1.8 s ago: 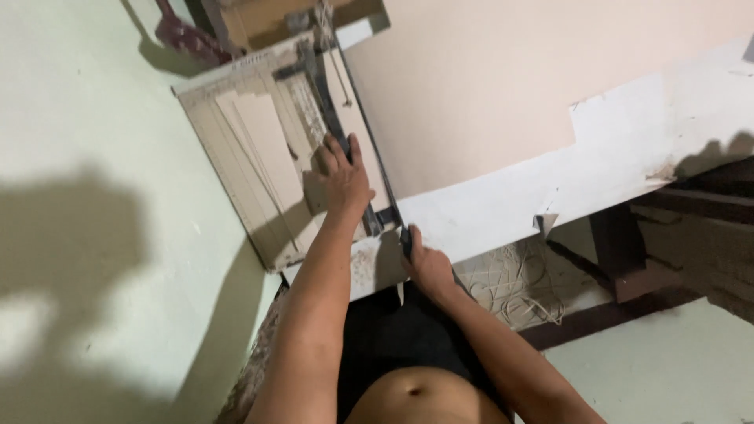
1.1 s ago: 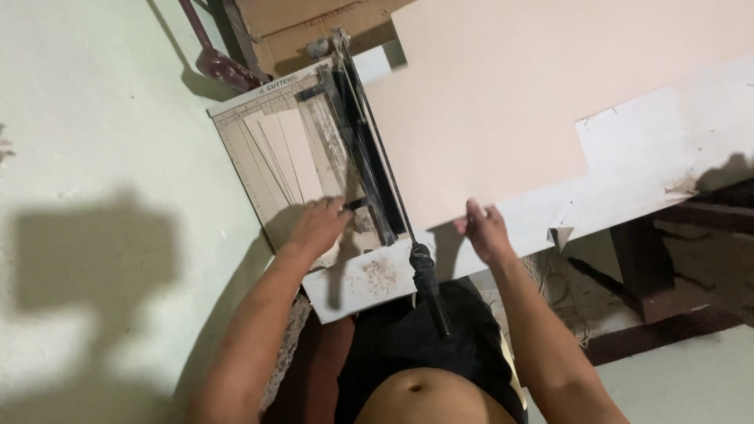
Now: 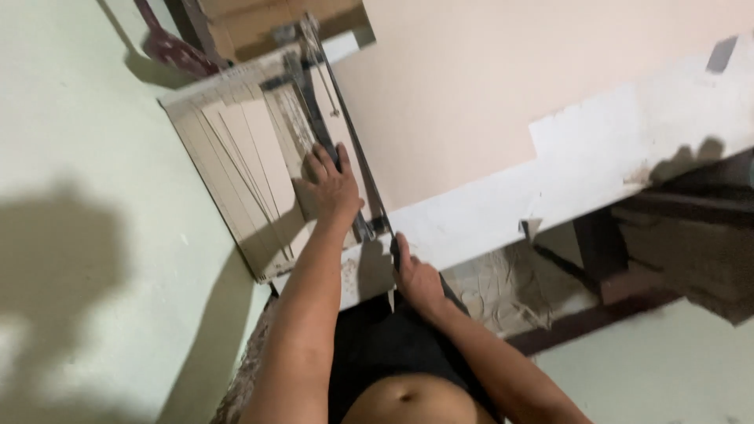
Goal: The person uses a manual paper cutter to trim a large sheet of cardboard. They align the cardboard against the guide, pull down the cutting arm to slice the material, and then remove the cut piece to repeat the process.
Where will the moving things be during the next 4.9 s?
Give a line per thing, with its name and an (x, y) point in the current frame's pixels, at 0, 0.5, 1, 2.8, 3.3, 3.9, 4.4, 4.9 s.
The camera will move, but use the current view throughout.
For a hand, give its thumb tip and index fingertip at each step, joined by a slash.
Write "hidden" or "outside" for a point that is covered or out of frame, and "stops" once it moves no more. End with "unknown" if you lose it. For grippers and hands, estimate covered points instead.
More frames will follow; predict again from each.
beige cardboard sheet: (434, 118) (434, 118) (433, 116) (425, 120) (432, 137) (414, 120) stops
left hand: (360, 204)/(339, 147) (372, 202)/(373, 194) (326, 239)/(327, 240) (358, 185)/(356, 162) (307, 234)/(319, 225) (358, 207)/(333, 157) (359, 204)/(341, 149) (327, 236)/(327, 244)
right hand: (399, 270)/(403, 234) (400, 281)/(406, 232) (367, 196)/(363, 195) (393, 293)/(411, 245) (437, 202)/(438, 210) (401, 210)/(408, 209) (388, 278)/(399, 240) (438, 181)/(442, 185)

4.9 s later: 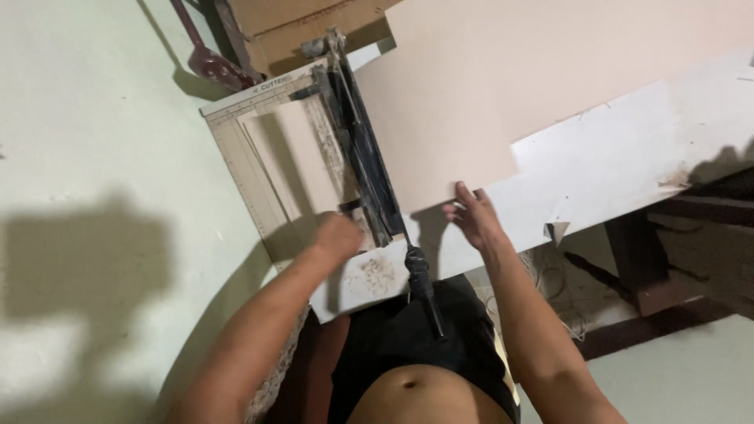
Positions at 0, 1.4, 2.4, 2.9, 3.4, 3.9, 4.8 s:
beige cardboard sheet: (434, 120) (426, 121) (414, 126) (418, 125) (418, 125) (424, 144) (412, 133)
left hand: (351, 237)/(352, 244) (382, 203)/(372, 161) (388, 203)/(364, 152) (383, 205)/(363, 152) (383, 168)/(391, 169) (331, 229)/(340, 223) (389, 207)/(368, 156)
right hand: (460, 183)/(464, 188) (410, 286)/(424, 238) (434, 194)/(432, 202) (407, 284)/(419, 238) (421, 266)/(429, 235) (485, 184)/(486, 163) (415, 283)/(424, 238)

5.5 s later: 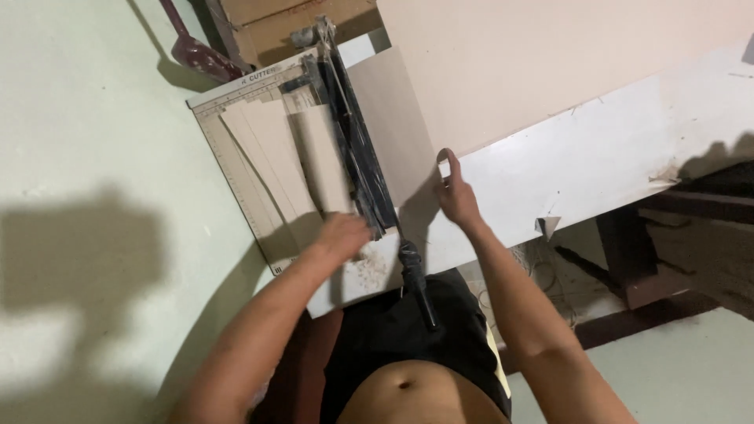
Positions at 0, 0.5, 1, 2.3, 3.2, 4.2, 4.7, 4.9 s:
beige cardboard sheet: (395, 124) (382, 136) (382, 134) (388, 140) (379, 134) (384, 132) (378, 131) (377, 136)
left hand: (366, 236)/(361, 242) (375, 201)/(358, 162) (375, 202)/(354, 154) (343, 218)/(348, 200) (376, 204)/(356, 153) (368, 241)/(364, 246) (317, 243)/(319, 231) (327, 226)/(328, 202)
right hand: (434, 188)/(449, 155) (426, 204)/(425, 167) (389, 291)/(413, 236) (417, 199)/(425, 172) (405, 273)/(412, 236) (408, 193)/(417, 182) (397, 196)/(416, 183) (402, 185)/(415, 176)

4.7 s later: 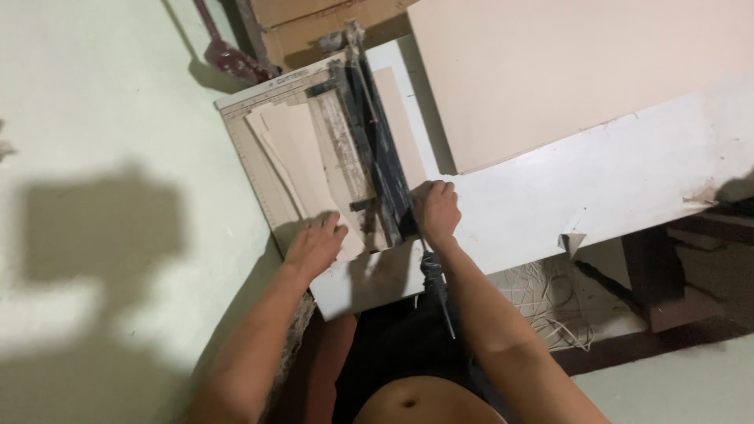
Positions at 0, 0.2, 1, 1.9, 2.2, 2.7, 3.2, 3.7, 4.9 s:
beige cardboard sheet: (402, 135) (401, 140) (388, 165) (384, 146) (384, 146) (362, 169) hidden hidden hidden
stack of beige cardboard strips: (297, 171) (294, 167) (293, 170) (293, 170) (293, 170) (293, 170) (296, 171) (283, 159) (282, 180)
left hand: (335, 246)/(338, 234) (346, 231)/(349, 206) (387, 191)/(377, 158) (393, 204)/(378, 156) (395, 206)/(378, 155) (377, 225)/(378, 222) (341, 187)/(277, 175) (300, 170)/(258, 148) (269, 184)/(262, 172)
right hand: (417, 202)/(437, 190) (423, 191)/(437, 183) (418, 216)/(411, 196) (426, 290)/(432, 245) (421, 298)/(442, 247) (441, 308)/(447, 257) (512, 285)/(526, 259) (544, 273)/(557, 249) (555, 156)/(566, 158)

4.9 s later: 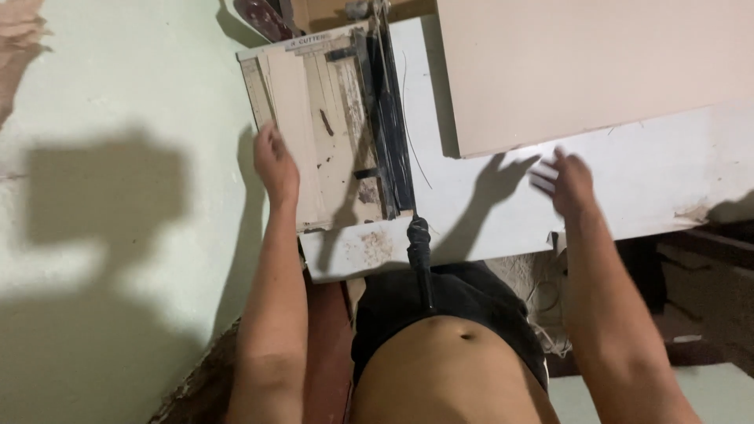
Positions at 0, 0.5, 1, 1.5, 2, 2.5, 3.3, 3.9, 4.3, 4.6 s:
large beige cardboard sheet: (595, 65) (647, 56) (669, 44) (643, 47) (574, 106) (594, 106) (612, 130) (566, 108) (556, 97) (556, 97)
left hand: (276, 132)/(271, 121) (474, 108)/(450, 88) (486, 111)/(459, 108) (511, 109)/(510, 105) (349, 235)/(348, 234) (327, 230)/(324, 228) (362, 234)/(352, 227) (391, 176)/(384, 139) (392, 178)/(382, 121) (392, 177)/(383, 122)
right hand: (553, 147)/(565, 153) (561, 102)/(567, 123) (547, 108)/(553, 121) (590, 133)/(580, 150) (495, 184)/(498, 182) (431, 162)/(426, 161) (493, 210)/(496, 218) (459, 184)/(458, 188) (447, 184)/(447, 197) (401, 259)/(422, 215)

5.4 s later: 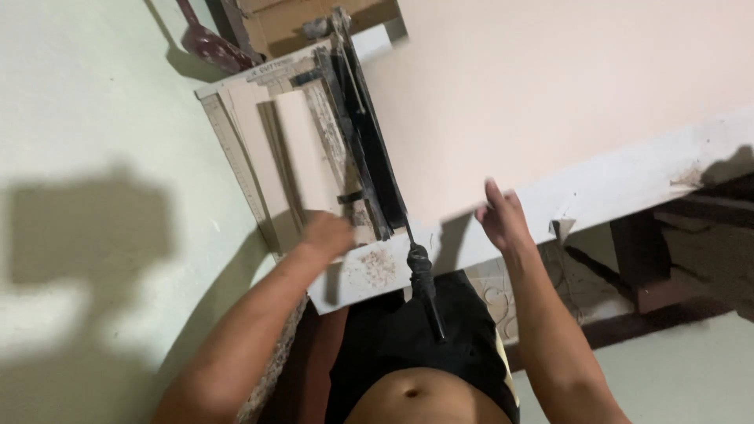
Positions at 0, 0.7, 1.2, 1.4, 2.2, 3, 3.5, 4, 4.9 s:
stack of beige cardboard strips: (262, 165) (262, 165) (262, 165) (262, 165) (262, 165) (262, 165) (269, 151) (262, 144) (262, 149)
left hand: (341, 236)/(344, 244) (382, 199)/(363, 145) (380, 198)/(369, 155) (408, 206)/(407, 201) (391, 199)/(366, 145) (385, 181)/(383, 157) (324, 221)/(322, 217) (288, 161)/(246, 142) (381, 188)/(363, 136)
right hand: (487, 183)/(491, 193) (432, 222)/(442, 209) (409, 289)/(432, 237) (450, 227)/(458, 215) (460, 186)/(457, 197) (408, 292)/(436, 240) (438, 254)/(446, 227) (511, 177)/(518, 183) (420, 257)/(440, 210)

